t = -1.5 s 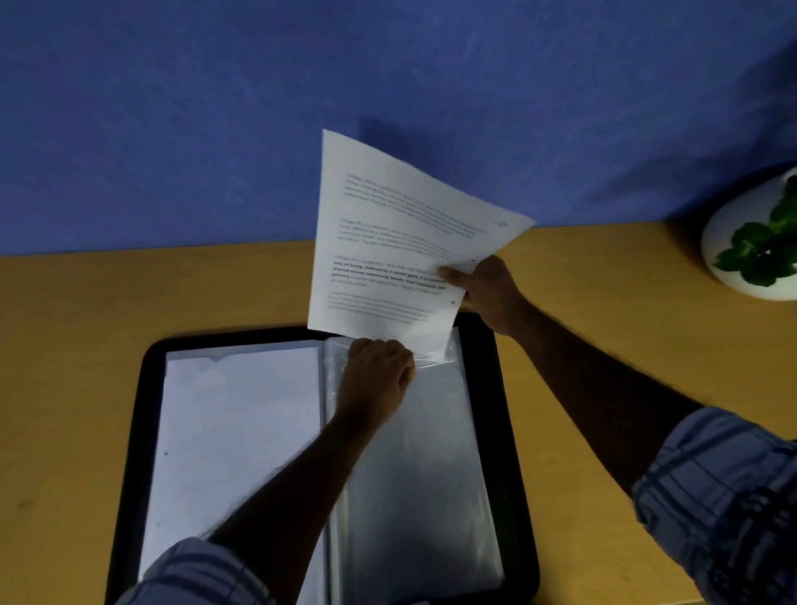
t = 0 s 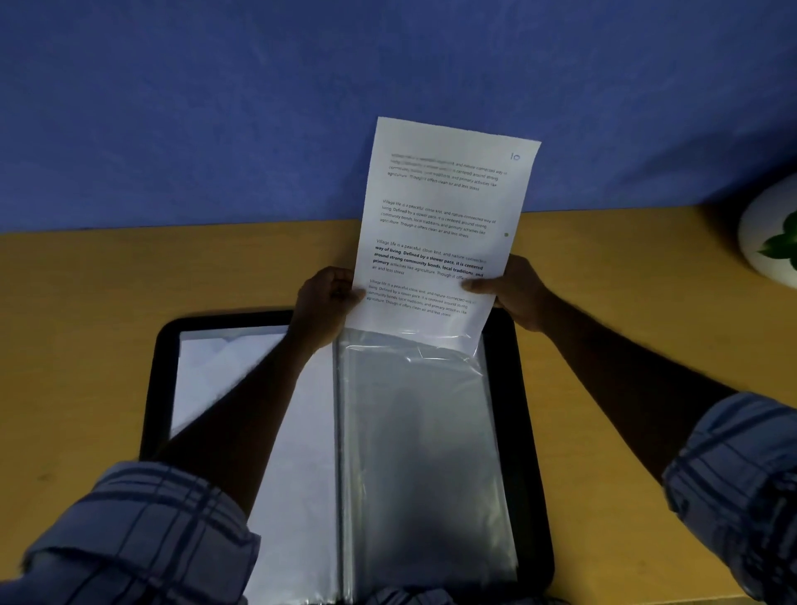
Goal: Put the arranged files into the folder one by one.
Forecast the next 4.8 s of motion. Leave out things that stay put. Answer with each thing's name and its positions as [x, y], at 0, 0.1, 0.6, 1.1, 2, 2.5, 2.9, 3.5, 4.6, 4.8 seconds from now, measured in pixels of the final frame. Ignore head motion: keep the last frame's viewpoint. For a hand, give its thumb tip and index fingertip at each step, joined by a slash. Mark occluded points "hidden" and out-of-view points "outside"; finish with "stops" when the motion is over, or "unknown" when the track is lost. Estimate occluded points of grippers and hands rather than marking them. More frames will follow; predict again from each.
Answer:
printed white sheet numbered 10: [436, 237] [437, 240] [440, 240] [422, 242] [429, 241] [476, 162] [458, 158] [417, 207] [428, 235] [431, 257]
left hand: [363, 289]/[355, 282] [364, 298]/[353, 284] [370, 323]/[361, 291] [464, 407]/[458, 364] [486, 415]/[475, 372] [383, 347]/[370, 324] [380, 345]/[375, 346] [385, 352]/[380, 353] [413, 343]/[405, 329] [346, 291]/[323, 265]
right hand: [460, 289]/[459, 264] [462, 288]/[462, 262] [470, 294]/[466, 266] [455, 290]/[450, 262] [459, 295]/[458, 262] [478, 245]/[481, 210] [449, 245]/[456, 209] [422, 274]/[432, 245] [445, 293]/[449, 260] [455, 295]/[457, 262]

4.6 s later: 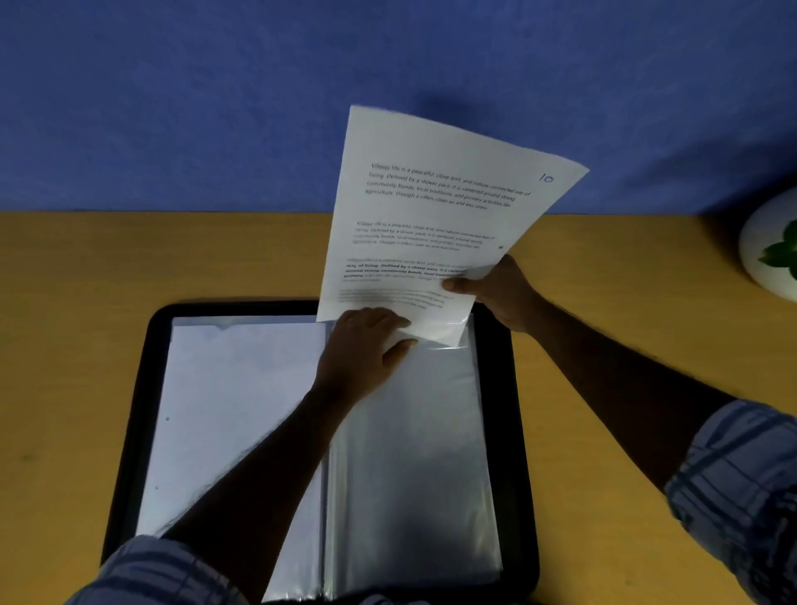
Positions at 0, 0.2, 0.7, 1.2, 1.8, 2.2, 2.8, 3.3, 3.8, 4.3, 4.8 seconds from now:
printed white sheet numbered 10: [426, 231] [428, 253] [436, 229] [429, 236] [413, 238] [410, 243] [412, 239] [406, 250] [399, 253] [400, 264] [402, 281]
left hand: [406, 339]/[399, 324] [341, 283]/[319, 256] [345, 298]/[345, 291] [338, 304]/[326, 280] [485, 405]/[456, 345] [481, 372]/[460, 332] [451, 314]/[458, 310] [455, 310]/[462, 304] [457, 321]/[455, 302] [506, 473]/[483, 411] [514, 475]/[499, 407]
right hand: [440, 289]/[446, 258] [450, 292]/[454, 260] [462, 298]/[458, 264] [453, 294]/[450, 263] [446, 296]/[441, 268] [447, 294]/[441, 269] [452, 289]/[447, 260] [447, 299]/[441, 276] [448, 289]/[442, 273] [446, 283]/[445, 267] [442, 270]/[437, 257]

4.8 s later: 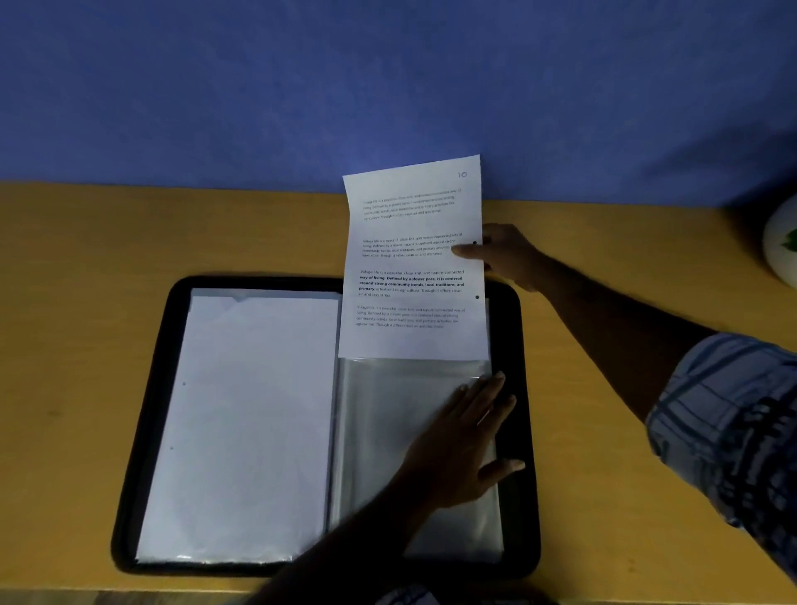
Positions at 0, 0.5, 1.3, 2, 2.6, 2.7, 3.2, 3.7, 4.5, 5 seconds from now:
printed white sheet numbered 10: [415, 262] [418, 270] [417, 257] [419, 283] [406, 319] [406, 323] [406, 339] [402, 362] [411, 432] [400, 455]
left hand: [519, 455]/[506, 389] [467, 431]/[449, 375] [487, 412]/[457, 355] [491, 430]/[459, 372] [491, 424]/[459, 368] [491, 425]/[460, 368] [493, 423]/[464, 366] [493, 425]/[465, 365] [493, 426]/[468, 364] [427, 424]/[418, 360]
right hand: [455, 252]/[451, 240] [468, 264]/[460, 243] [462, 230]/[463, 219] [463, 267]/[456, 243] [454, 276]/[445, 258] [451, 248]/[452, 239] [450, 248]/[441, 237] [431, 265]/[422, 258] [433, 302]/[424, 303] [454, 349]/[457, 330]

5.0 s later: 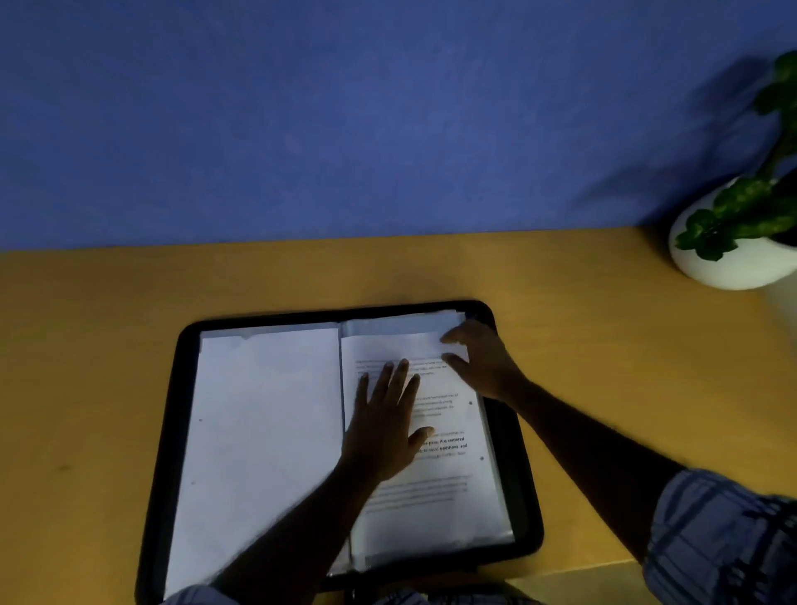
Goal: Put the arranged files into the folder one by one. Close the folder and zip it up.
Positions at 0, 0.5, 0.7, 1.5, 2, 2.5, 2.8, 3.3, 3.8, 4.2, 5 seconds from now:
black zippered portfolio folder: [345, 439] [345, 439] [345, 439] [345, 439] [345, 439] [345, 439] [345, 439] [345, 439] [345, 439] [339, 446] [403, 472]
left hand: [430, 427]/[415, 371] [344, 467]/[328, 429] [318, 471]/[301, 437] [238, 453]/[187, 442] [208, 448]/[201, 461] [299, 424]/[289, 406] [295, 429]/[291, 426] [259, 498]/[236, 444] [260, 501]/[187, 454] [181, 449]/[147, 459] [372, 408]/[385, 397]
right hand: [445, 358]/[445, 342] [401, 455]/[435, 399] [406, 457]/[443, 399] [314, 516]/[319, 453] [292, 508]/[318, 458] [256, 496]/[265, 459] [369, 482]/[357, 453] [478, 467]/[474, 442] [427, 487]/[451, 434] [417, 490]/[442, 440] [368, 502]/[365, 432]

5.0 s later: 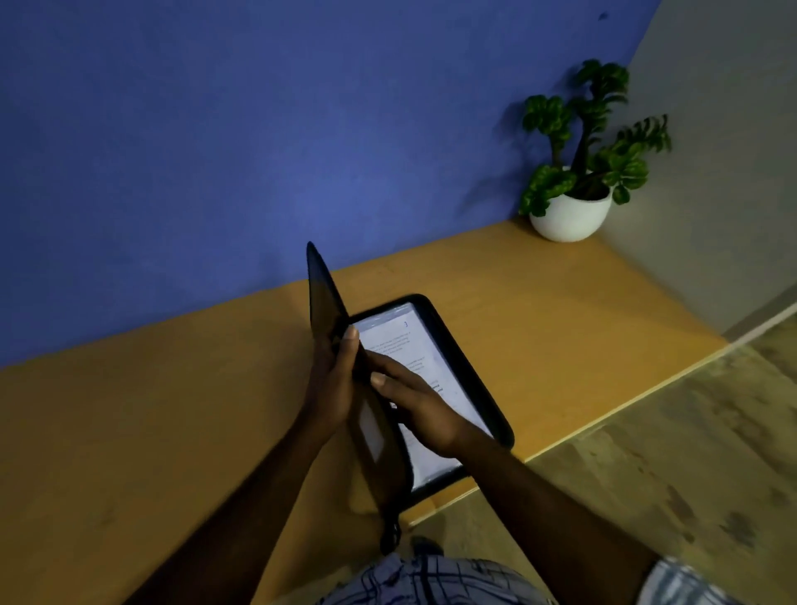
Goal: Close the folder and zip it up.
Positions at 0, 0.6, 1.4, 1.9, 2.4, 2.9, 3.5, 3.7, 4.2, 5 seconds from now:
black zippered portfolio folder: [392, 397] [412, 385] [405, 392] [404, 392] [403, 392] [402, 395] [406, 391] [410, 391] [410, 384] [410, 383]
left hand: [355, 328]/[362, 321] [413, 419]/[395, 373] [410, 457]/[395, 405] [394, 496]/[389, 445] [394, 534]/[363, 528] [389, 534]/[377, 532] [391, 530]/[366, 528] [391, 528]/[378, 525] [479, 485]/[484, 421] [475, 484]/[473, 414]
right hand: [369, 376]/[356, 351] [483, 391]/[479, 370] [437, 488]/[441, 491] [388, 534]/[393, 527] [395, 527]/[395, 528] [420, 508]/[421, 505] [483, 466]/[484, 461] [488, 466]/[489, 460] [488, 465]/[489, 467] [515, 442]/[519, 449]

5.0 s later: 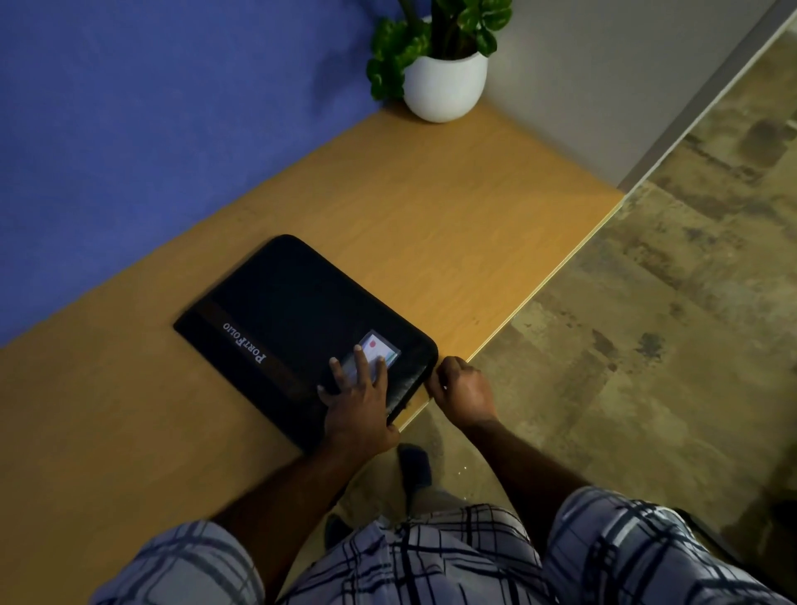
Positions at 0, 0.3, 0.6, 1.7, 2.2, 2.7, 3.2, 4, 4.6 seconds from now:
left hand: [398, 428]/[382, 357] [401, 424]/[381, 350] [422, 396]/[432, 321] [427, 349]/[429, 331] [430, 340]/[429, 336] [430, 349]/[432, 333] [423, 392]/[429, 330] [429, 393]/[434, 333] [442, 369]/[430, 355]
right hand: [431, 371]/[437, 376] [432, 370]/[440, 380] [433, 368]/[440, 380] [434, 370]/[435, 378] [429, 381]/[432, 390] [439, 364]/[440, 373] [441, 364]/[444, 377] [450, 354]/[452, 363] [443, 349]/[446, 347]

